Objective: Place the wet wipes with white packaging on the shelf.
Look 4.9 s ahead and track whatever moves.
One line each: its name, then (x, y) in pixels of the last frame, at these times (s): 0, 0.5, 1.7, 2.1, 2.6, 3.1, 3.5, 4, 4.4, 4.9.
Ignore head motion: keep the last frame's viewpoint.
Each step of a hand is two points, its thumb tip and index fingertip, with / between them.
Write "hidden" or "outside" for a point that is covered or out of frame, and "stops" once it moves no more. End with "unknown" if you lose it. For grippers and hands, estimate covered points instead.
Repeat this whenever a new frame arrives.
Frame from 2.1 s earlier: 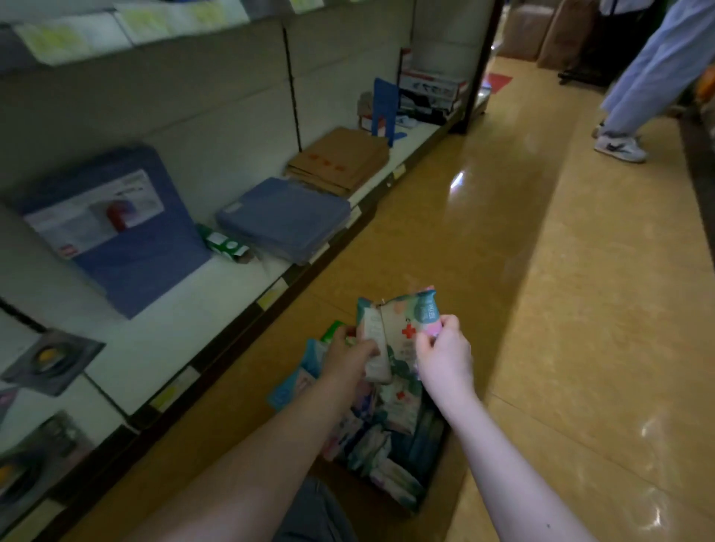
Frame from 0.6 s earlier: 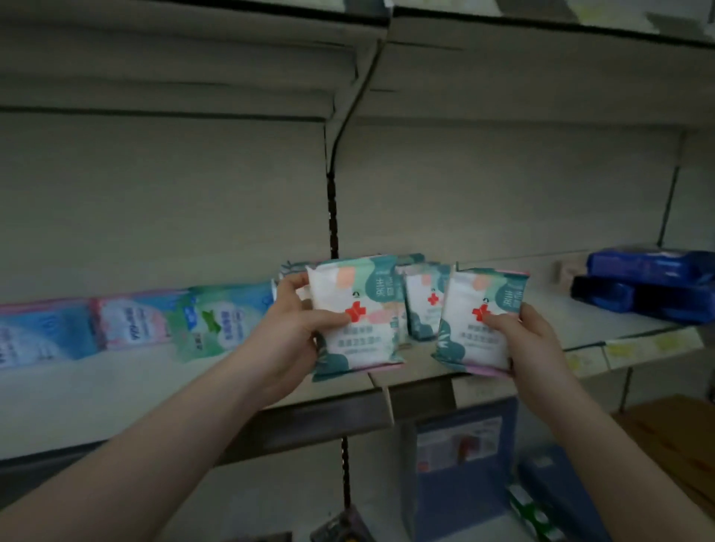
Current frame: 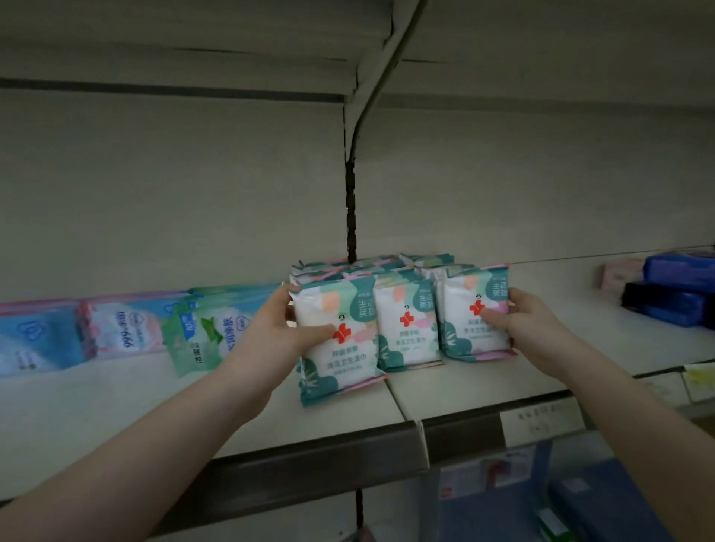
white wet wipes pack with red cross: (337, 339) (332, 353) (320, 341) stops
left hand: (334, 328)/(324, 298) (330, 343)/(288, 304) (656, 440)/(597, 373) unknown
right hand: (476, 313)/(475, 300) (473, 313)/(496, 291) (696, 404)/(687, 369) outside unknown

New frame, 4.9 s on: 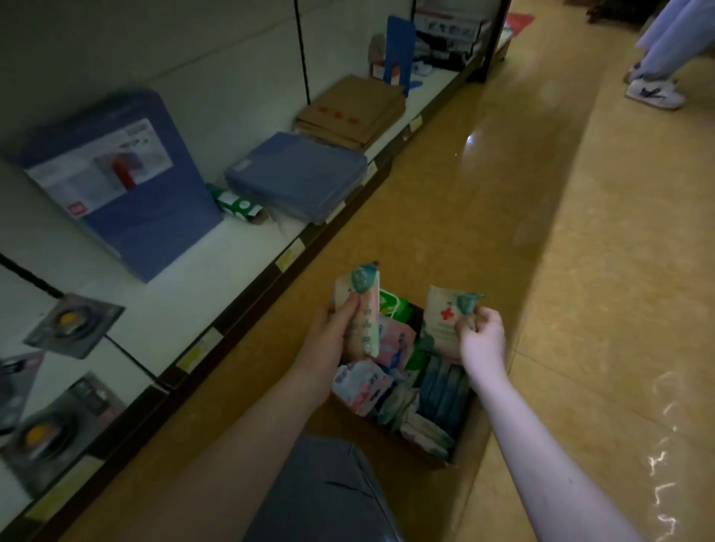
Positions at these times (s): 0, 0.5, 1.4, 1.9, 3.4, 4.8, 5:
white wet wipes pack with red cross: (359, 311) (303, 234) outside outside outside stops
white wet wipes pack with red cross: (449, 322) (363, 229) outside outside outside stops
left hand: (358, 295)/(358, 296) (294, 204)/(292, 209) unknown
right hand: (462, 315)/(471, 306) (374, 210)/(371, 213) outside outside outside (438, 386)/(435, 377) (440, 395)/(436, 382)

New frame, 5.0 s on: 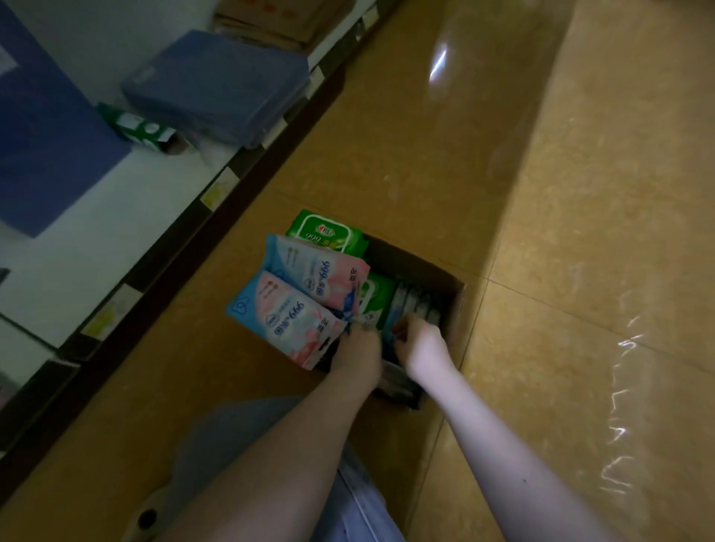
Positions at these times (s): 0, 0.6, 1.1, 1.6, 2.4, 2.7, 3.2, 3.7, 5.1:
white wet wipes pack with red cross: (364, 326) (362, 324) (355, 296) (325, 255) (257, 106) outside hidden hidden hidden
white wet wipes pack with red cross: hidden (386, 372) (375, 364) (379, 368) (369, 227) (332, 145) outside hidden hidden
left hand: (369, 353)/(372, 332) (360, 332)/(363, 319) (336, 271)/(339, 265) (284, 246)/(300, 242) (277, 147)/(270, 132) (169, 75)/(205, 68) unknown
right hand: (403, 336)/(399, 321) (391, 336)/(387, 339) (367, 329)/(374, 344) (371, 327)/(374, 340) (364, 219)/(394, 178) (320, 101)/(330, 93) outside unknown

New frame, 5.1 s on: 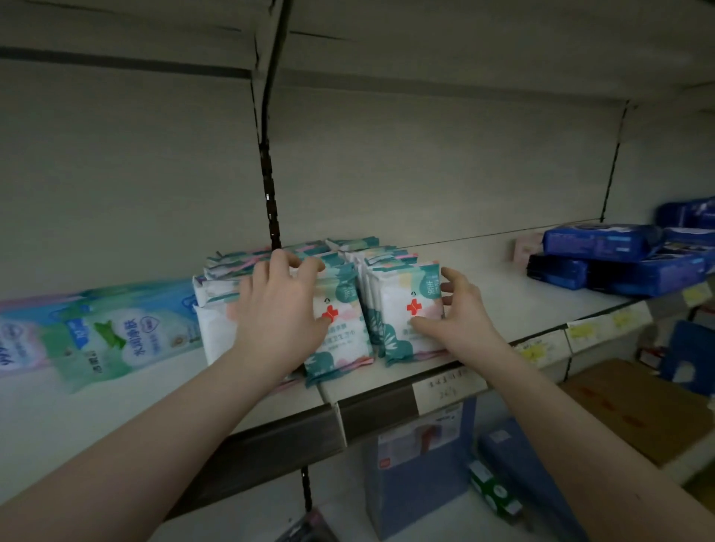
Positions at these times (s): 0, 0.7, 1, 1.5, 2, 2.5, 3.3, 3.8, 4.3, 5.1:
white wet wipes pack with red cross: (334, 324) (367, 358) stops
white wet wipes pack with red cross: outside outside outside outside outside outside outside outside outside (550, 438)
left hand: (331, 307)/(318, 259) (397, 325)/(371, 277) (560, 403)/(500, 350) outside outside outside outside outside outside (559, 470)/(535, 457)
right hand: (404, 323)/(437, 269) (441, 300)/(465, 261) (578, 371)/(572, 329) outside outside outside outside outside outside (665, 434)/(634, 442)

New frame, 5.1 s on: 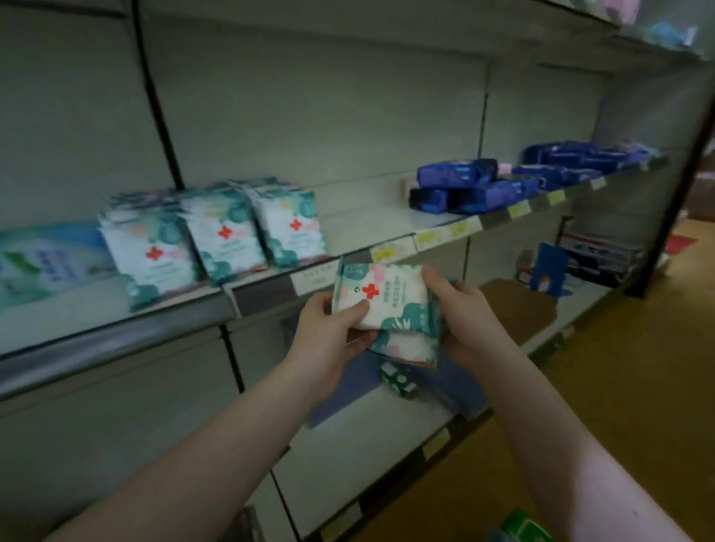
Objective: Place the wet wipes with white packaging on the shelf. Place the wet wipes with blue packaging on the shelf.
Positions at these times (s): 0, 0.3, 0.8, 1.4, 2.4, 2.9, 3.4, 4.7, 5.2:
white wet wipes pack with red cross: (382, 297) (276, 240) (179, 194) (150, 257) (174, 273) (161, 260) stops
white wet wipes pack with red cross: (409, 339) (322, 271) (236, 228) (222, 246) (230, 245) (232, 239) stops
left hand: (364, 299)/(357, 298) (258, 248)/(244, 234) (157, 197)/(141, 180) (127, 240)/(121, 211) (167, 238)/(140, 193) (216, 227)/(192, 198) (479, 345)/(457, 314) outside outside
right hand: (420, 269)/(415, 282) (325, 222)/(325, 225) (238, 187)/(239, 185) (220, 214)/(221, 203) (233, 217)/(233, 194) (263, 214)/(268, 198) (507, 359)/(502, 342) outside outside

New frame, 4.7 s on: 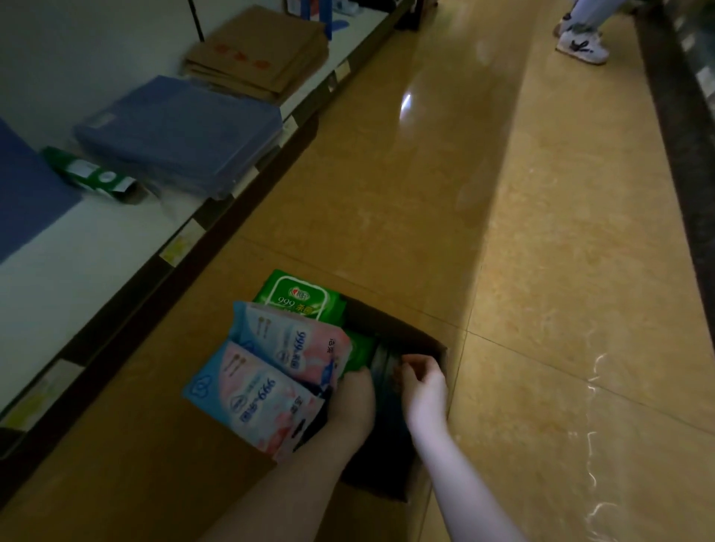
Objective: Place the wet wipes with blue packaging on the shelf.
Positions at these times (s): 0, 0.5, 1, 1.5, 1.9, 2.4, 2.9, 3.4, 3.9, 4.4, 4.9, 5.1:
blue and green wet wipes pack: (380, 374) (368, 324) (319, 316) (285, 270) outside hidden hidden hidden hidden hidden hidden hidden
blue and green wet wipes pack: hidden hidden hidden (386, 315) (198, 212) hidden hidden hidden hidden hidden hidden hidden
left hand: (359, 379)/(362, 375) (340, 319)/(346, 329) (278, 286)/(310, 286) (238, 250)/(300, 232) outside/(20, 153) unknown
right hand: (406, 362)/(401, 355) (402, 356)/(399, 356) (378, 373)/(375, 376) (379, 293)/(395, 287) (207, 184)/(267, 145) unknown

